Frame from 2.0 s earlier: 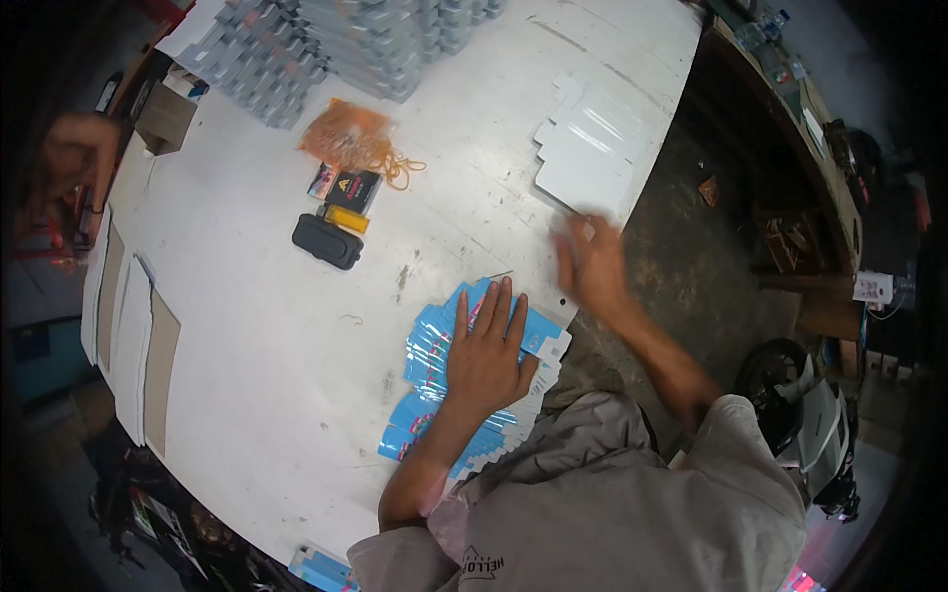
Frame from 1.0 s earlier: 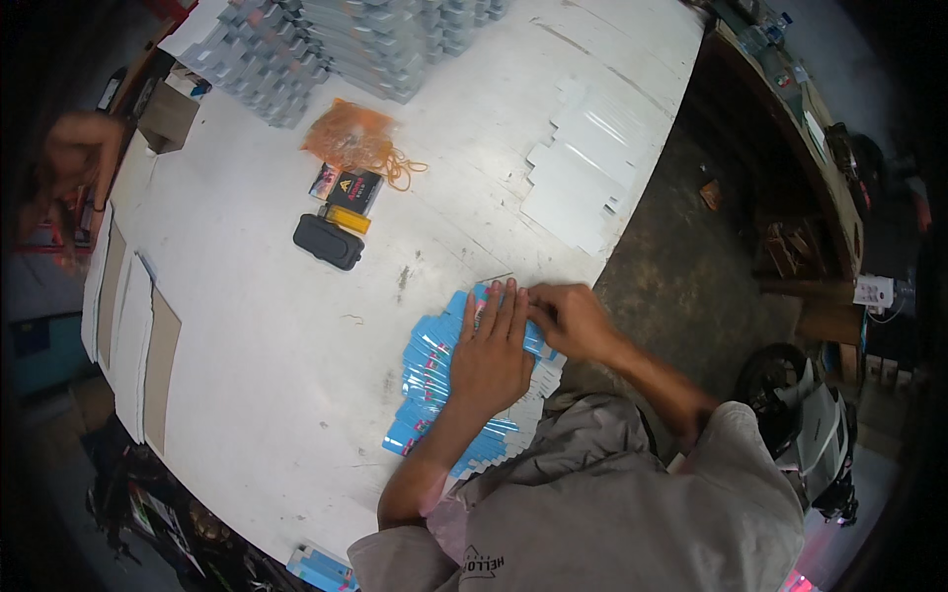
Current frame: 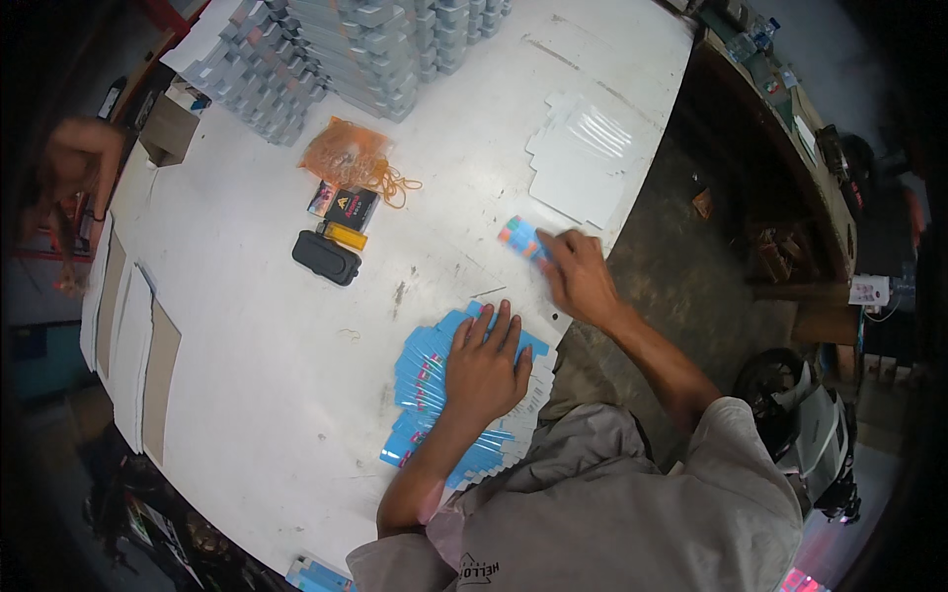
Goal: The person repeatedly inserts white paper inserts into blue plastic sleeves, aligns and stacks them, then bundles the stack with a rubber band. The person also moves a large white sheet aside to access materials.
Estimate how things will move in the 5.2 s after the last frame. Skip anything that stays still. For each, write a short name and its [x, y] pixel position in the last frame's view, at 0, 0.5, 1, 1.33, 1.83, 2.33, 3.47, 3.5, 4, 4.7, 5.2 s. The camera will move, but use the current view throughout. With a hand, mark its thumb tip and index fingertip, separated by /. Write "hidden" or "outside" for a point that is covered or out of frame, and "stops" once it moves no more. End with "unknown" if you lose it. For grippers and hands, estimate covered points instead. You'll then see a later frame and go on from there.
pile of white carton blanks: [581, 160] [581, 160] [581, 160] [581, 160] [581, 160] [581, 160] [581, 160] [581, 160] [581, 160] [581, 160] [544, 181]
single blue and white carton blank: hidden hidden hidden [539, 255] [515, 311] [495, 336] hidden hidden hidden hidden hidden
left hand: [528, 355]/[513, 312] [533, 360]/[514, 309] [531, 357]/[515, 304] [530, 356]/[515, 311] [528, 360]/[514, 307] [520, 365]/[516, 309] [532, 365]/[517, 319] [531, 363]/[517, 317] [532, 363]/[518, 316] [533, 360]/[509, 322] [552, 365]/[521, 311]
right hand: [555, 254]/[540, 232] [566, 219]/[570, 191] [536, 290]/[536, 277] [554, 262]/[538, 236] [527, 324]/[521, 294] [528, 322]/[517, 307] [547, 280]/[536, 253] [547, 277]/[533, 253] [554, 273]/[543, 247] [555, 249]/[547, 224] [557, 230]/[554, 206]

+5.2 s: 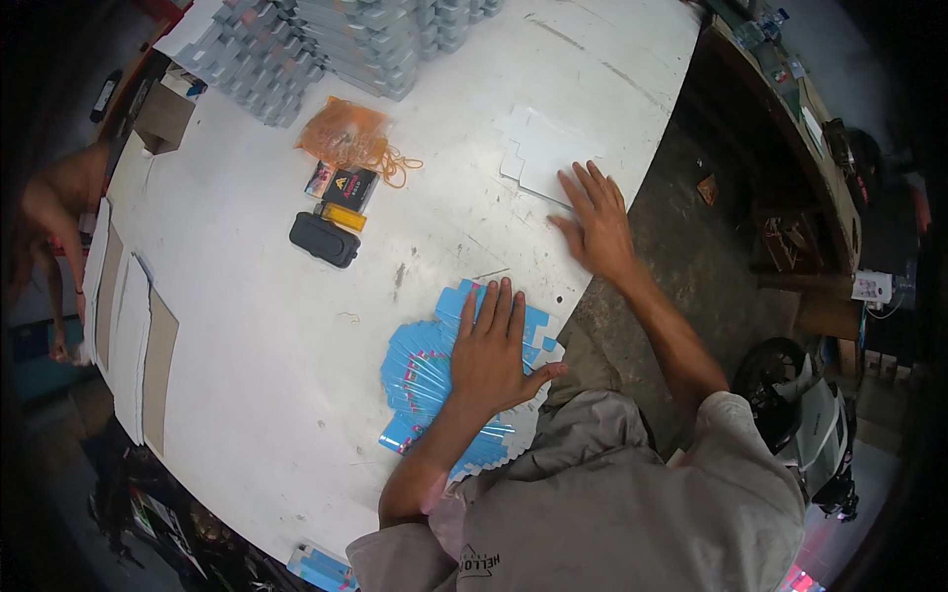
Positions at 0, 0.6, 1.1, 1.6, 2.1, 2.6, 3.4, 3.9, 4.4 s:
stack of folded blue cartons: [459, 379] [457, 378] [454, 383] [460, 382] [464, 379] [460, 377] [439, 389] [452, 392] [441, 395]
single blue and white carton blank: hidden hidden hidden hidden [536, 245] [516, 305] hidden hidden hidden
left hand: [555, 349]/[524, 294] [533, 345]/[510, 289] [541, 337]/[512, 299] [543, 329]/[514, 286] [533, 325]/[521, 279] [561, 354]/[512, 287] [422, 317]/[426, 277] [494, 359]/[427, 321] [518, 365]/[444, 344]
right hand: [562, 211]/[559, 187] [537, 283]/[536, 262] [488, 270]/[523, 223] [478, 271]/[500, 232] [540, 253]/[533, 227] [538, 302]/[552, 294] [475, 390]/[443, 317] [464, 365]/[429, 302] [454, 342]/[425, 293]

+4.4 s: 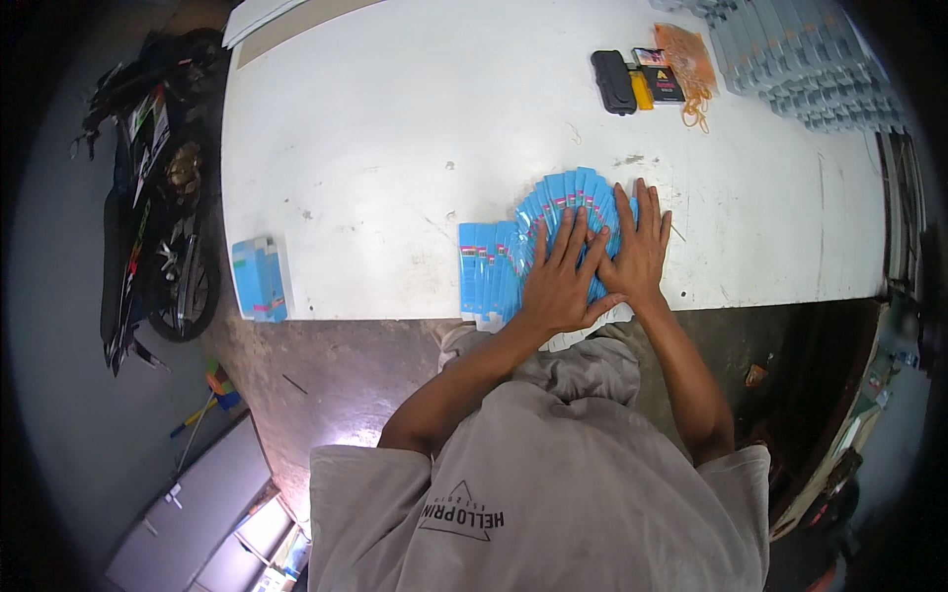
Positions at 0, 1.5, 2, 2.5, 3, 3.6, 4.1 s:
stack of folded blue cartons: [545, 252] [572, 202] [546, 251] [557, 255] [553, 242] [560, 264] [575, 272]
left hand: [622, 295]/[603, 225] [569, 255]/[533, 193] [563, 268]/[562, 206] [578, 297]/[577, 217] [520, 153]/[546, 195] [532, 217]/[546, 217] [539, 229]/[547, 221]
right hand: [591, 233]/[618, 186] [641, 205]/[615, 160] [557, 291]/[578, 220] [569, 271]/[598, 206] [503, 278]/[517, 201] [546, 317]/[561, 249] [660, 246]/[679, 199]

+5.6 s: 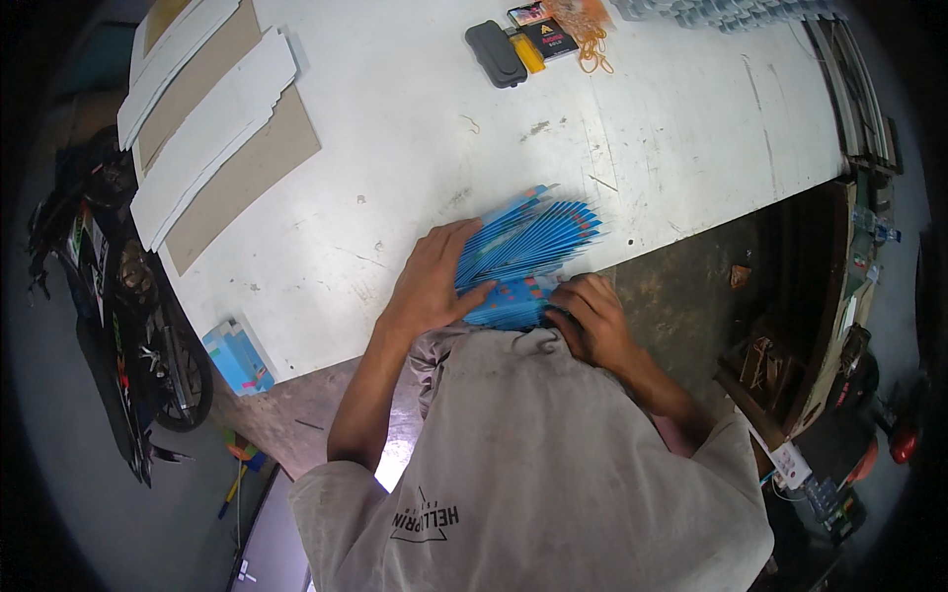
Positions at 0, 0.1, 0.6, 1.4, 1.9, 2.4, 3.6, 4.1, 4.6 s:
stack of folded blue cartons: [521, 259] [521, 257] [514, 256] [512, 252] [515, 252] [517, 252] [511, 252] [500, 247] [498, 252]
left hand: [487, 285]/[479, 220] [488, 287]/[479, 218] [496, 274]/[487, 218] [498, 286]/[457, 210] [499, 284]/[456, 209] [497, 278]/[458, 209] [500, 278]/[459, 204] [418, 222]/[442, 217] [422, 232]/[446, 222]
right hand: [552, 316]/[550, 300] [545, 313]/[542, 296] [539, 316]/[535, 299] [531, 292]/[528, 248] [544, 291]/[548, 267] [556, 259]/[553, 250] [529, 295]/[528, 240] [460, 322]/[431, 271] [536, 222]/[527, 151]

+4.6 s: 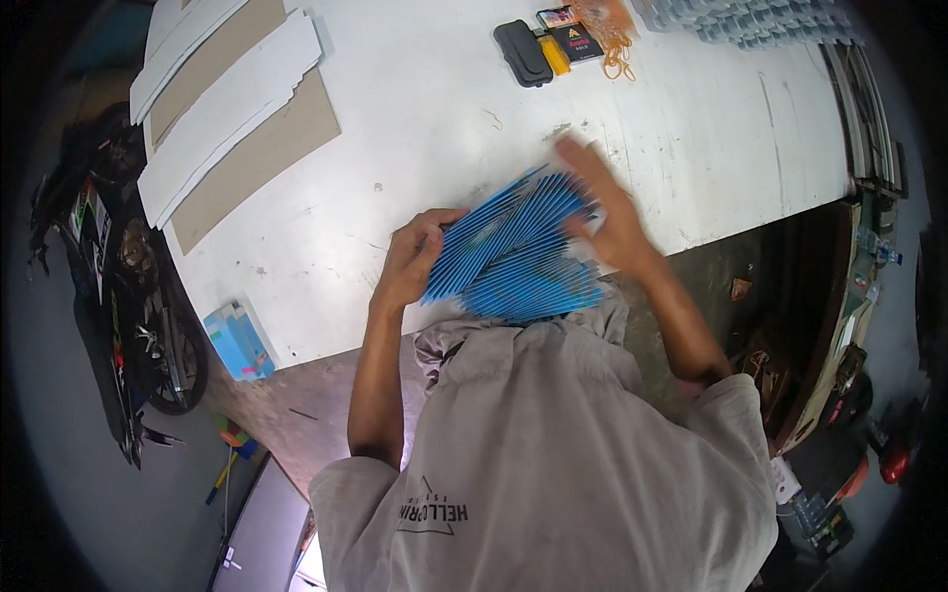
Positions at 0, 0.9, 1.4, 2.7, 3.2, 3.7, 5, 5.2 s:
stack of folded blue cartons: [515, 249] [506, 241] [499, 233] [508, 246] [507, 251] [508, 251] [498, 257] [494, 244]
left hand: [440, 224]/[463, 217] [465, 206]/[442, 148] [454, 197]/[426, 134] [480, 263]/[429, 190] [478, 292]/[432, 213] [456, 199]/[443, 182] [436, 259]/[426, 190] [424, 262]/[424, 185]
right hand: [556, 221]/[551, 152] [567, 191]/[540, 161] [569, 148]/[544, 123] [588, 262]/[562, 182] [573, 284]/[561, 200] [542, 178]/[548, 177] [571, 205]/[528, 175] [584, 213]/[527, 166]

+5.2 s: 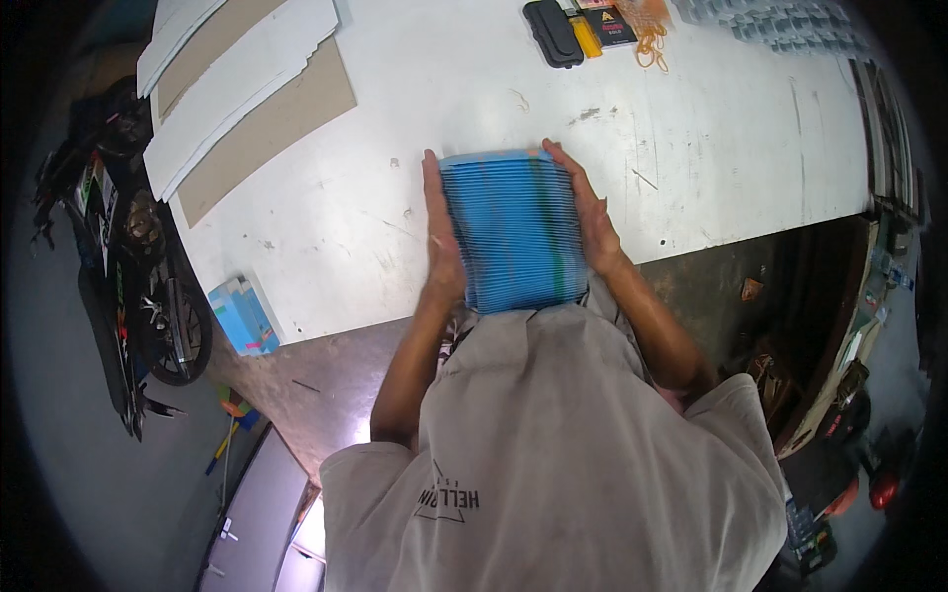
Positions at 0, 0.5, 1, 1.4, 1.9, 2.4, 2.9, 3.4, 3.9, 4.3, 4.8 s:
stack of folded blue cartons: [514, 231] [523, 249] [521, 239] [521, 272] [517, 262] [522, 267] [512, 198] stops
left hand: [441, 247]/[443, 165] [480, 275]/[463, 200] [471, 193]/[466, 175] [483, 254]/[480, 228] [494, 297]/[456, 215] [487, 312]/[472, 229] [493, 230]/[464, 186] [501, 227]/[493, 169] [512, 227]/[502, 161] [519, 236]/[502, 162] [493, 217]/[496, 153]
right hand: [610, 207]/[552, 152] [636, 232]/[568, 185] [561, 172]/[546, 155] [566, 240]/[554, 229] [553, 287]/[554, 203] [568, 298]/[547, 220] [547, 215]/[536, 160] [551, 215]/[524, 152] [543, 220]/[518, 156] [548, 229]/[519, 203] [553, 229]/[519, 204]

